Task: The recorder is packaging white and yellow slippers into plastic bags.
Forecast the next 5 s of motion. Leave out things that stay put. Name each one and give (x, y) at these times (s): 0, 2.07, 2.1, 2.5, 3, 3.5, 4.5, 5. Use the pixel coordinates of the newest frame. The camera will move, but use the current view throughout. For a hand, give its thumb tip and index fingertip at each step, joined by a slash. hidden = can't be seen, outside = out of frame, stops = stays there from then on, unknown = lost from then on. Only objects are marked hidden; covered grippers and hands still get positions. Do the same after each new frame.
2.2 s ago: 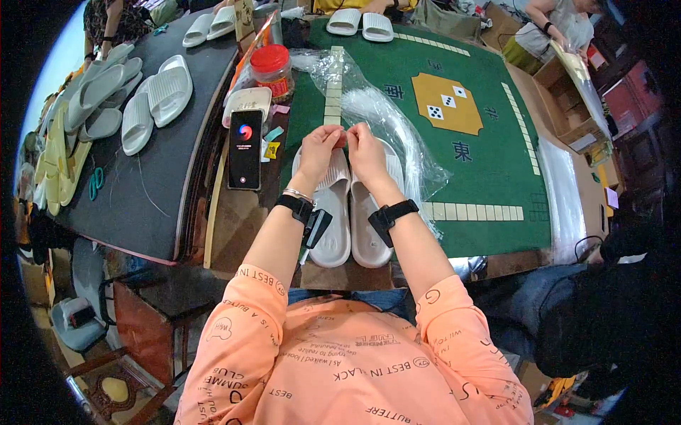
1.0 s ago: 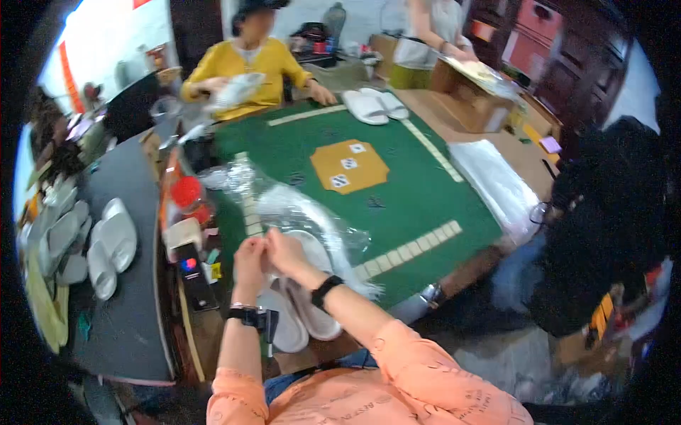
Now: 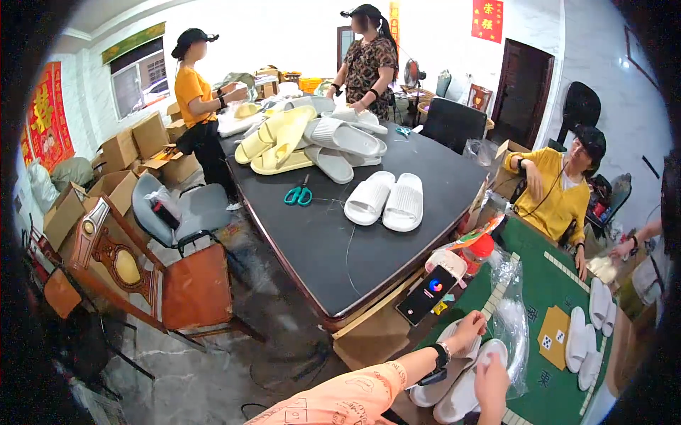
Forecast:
pair of white slippers: (460, 374) (537, 413) (537, 413) (541, 411) outside stops
pair of white slippers: (385, 201) (397, 187) (403, 183) (482, 278) (479, 372) (463, 361) (484, 374) (470, 370)
left hand: (484, 318)/(485, 320) (378, 180)/(390, 177) (381, 179)/(393, 175) (469, 228)/(479, 238) (499, 348)/(488, 348) (479, 330)/(473, 328) (445, 372)/(448, 364) (443, 366)/(444, 359)
right hand: (481, 365)/(492, 352) outside outside/(537, 424) (517, 414)/(527, 405) outside outside outside outside

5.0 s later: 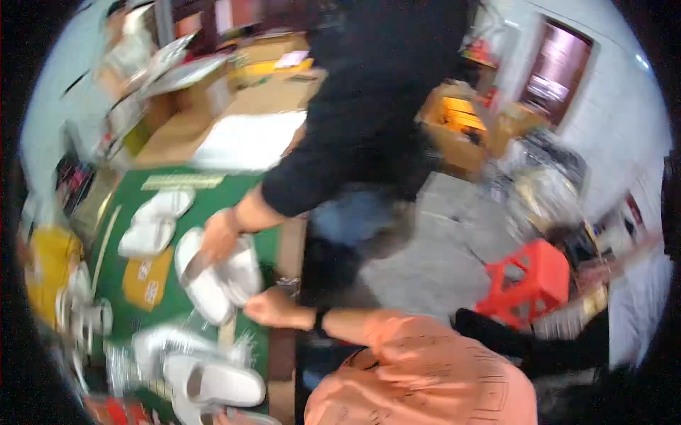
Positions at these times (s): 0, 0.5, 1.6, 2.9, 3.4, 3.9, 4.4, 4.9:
thin white plastic tie: hidden hidden (241, 339) (218, 355) (234, 385) (196, 376) (215, 405) (195, 414)
left hand: (226, 413)/(221, 412) (221, 402)/(196, 395) (244, 371)/(224, 361) (238, 340)/(231, 332) (249, 387)/(251, 383) (203, 402)/(199, 398) (207, 412)/(199, 409) (166, 418)/(160, 412)
right hand: (248, 310)/(254, 311) (252, 299)/(256, 301) (247, 331)/(251, 325) (228, 353)/(214, 349) (214, 330)/(209, 326) (228, 311)/(215, 310) (225, 399)/(219, 394) (225, 406)/(235, 412)

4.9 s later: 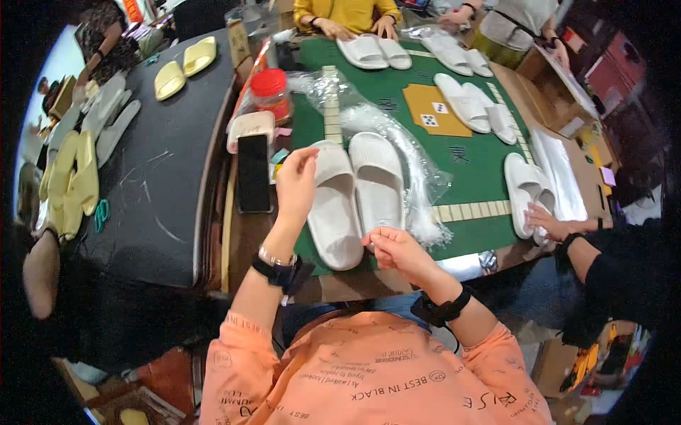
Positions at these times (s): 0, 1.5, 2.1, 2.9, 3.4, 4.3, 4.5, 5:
pair of white slippers: (355, 198) (355, 198) (365, 213) (359, 213) (354, 211) stops
thin white plastic tie: (343, 200) (385, 166) (383, 181) (374, 189) (370, 171) (366, 142) (349, 147) (349, 145)
left hand: (312, 160)/(314, 151) (349, 135)/(350, 136) (376, 154)/(375, 156) (366, 154)/(364, 155) (367, 160)/(365, 159) (360, 144)/(361, 146) (348, 146)/(349, 147) (342, 143)/(344, 146)
right hand: (373, 236)/(365, 247) (441, 214)/(431, 207) (396, 230)/(394, 225) (372, 235)/(380, 231) (368, 214)/(370, 208) (360, 148)/(361, 139) (349, 154)/(348, 148) (353, 153)/(352, 153)

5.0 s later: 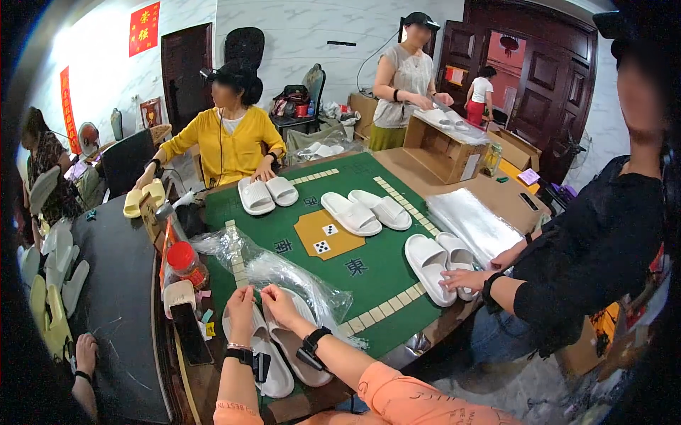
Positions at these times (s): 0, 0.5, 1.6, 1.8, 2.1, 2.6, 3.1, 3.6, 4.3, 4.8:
left hand: (250, 289)/(253, 291) (251, 292)/(254, 295) (259, 288)/(265, 286) (262, 288)/(267, 287) (260, 291)/(265, 289) (264, 290)/(267, 290) (260, 294)/(259, 292) (261, 294)/(263, 295) (261, 295)/(261, 297) (253, 285)/(250, 278)
right hand: (262, 294)/(262, 294) (263, 296)/(263, 297) (268, 292)/(267, 292) (270, 291)/(269, 292) (269, 291)/(267, 290) (274, 290)/(274, 293) (266, 295)/(267, 295) (267, 296)/(267, 297) (264, 297)/(265, 299) (287, 340)/(289, 330)

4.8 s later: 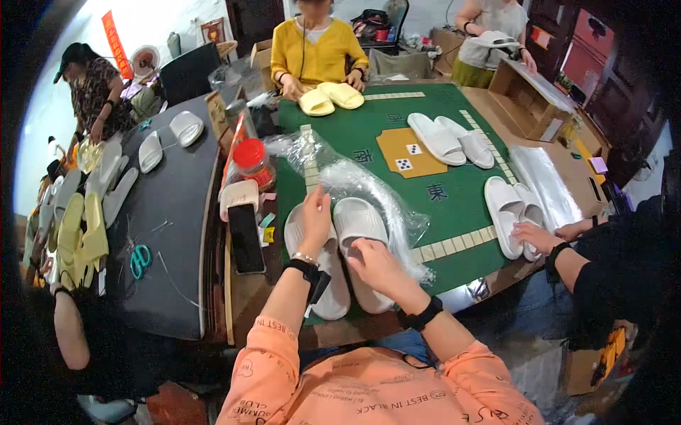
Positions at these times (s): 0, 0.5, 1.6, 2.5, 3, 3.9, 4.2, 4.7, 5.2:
pair of white slippers: (343, 257) (347, 255) (435, 198) (448, 198) stops
pair of yellow slippers: (87, 244) (87, 244) (84, 251) (102, 234) (87, 140) (369, 239) (347, 228) (356, 229) (332, 249)
left hand: (324, 194)/(321, 188) (206, 189)/(204, 180) (116, 233)/(107, 238) (115, 235)/(114, 235) (111, 137)/(106, 143) (299, 262)/(321, 243) (284, 242)/(295, 220) (308, 258)/(314, 238) (304, 266)/(307, 250)
right hand: (352, 259)/(356, 248) (339, 259)/(342, 241) (435, 228)/(437, 207) (354, 312)/(347, 293) (350, 311)/(345, 294) (425, 206)/(413, 201) (408, 213)/(406, 209) (408, 221)/(396, 214) (401, 274)/(394, 272)

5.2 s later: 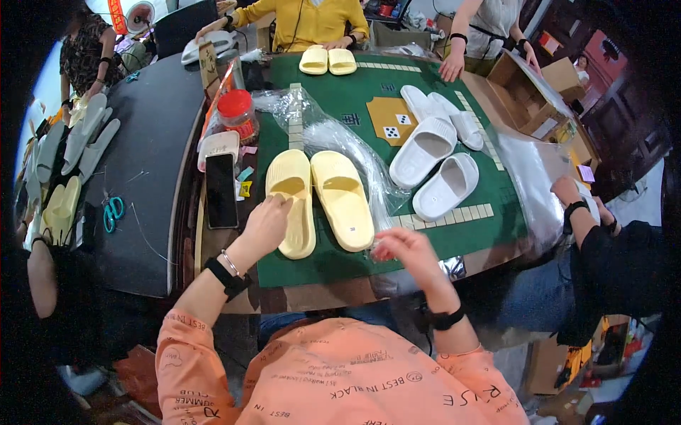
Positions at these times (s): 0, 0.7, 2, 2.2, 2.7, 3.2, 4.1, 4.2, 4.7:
pair of yellow slippers: (317, 202) (324, 203) (340, 195) stops
left hand: (285, 219)/(289, 203) (321, 193)/(307, 189) (403, 222)/(404, 218) (400, 219)/(401, 214) (453, 303)/(460, 302) (347, 210)/(350, 205) (299, 157)/(296, 158) (301, 157)/(295, 163) (298, 165)/(296, 170)
right hand: (386, 237)/(378, 234) (399, 245)/(402, 245) (412, 222)/(417, 213) (387, 217)/(387, 199) (371, 210)/(369, 196) (399, 231)/(393, 203) (297, 208)/(287, 210) (289, 198)/(280, 199) (283, 187)/(279, 190)

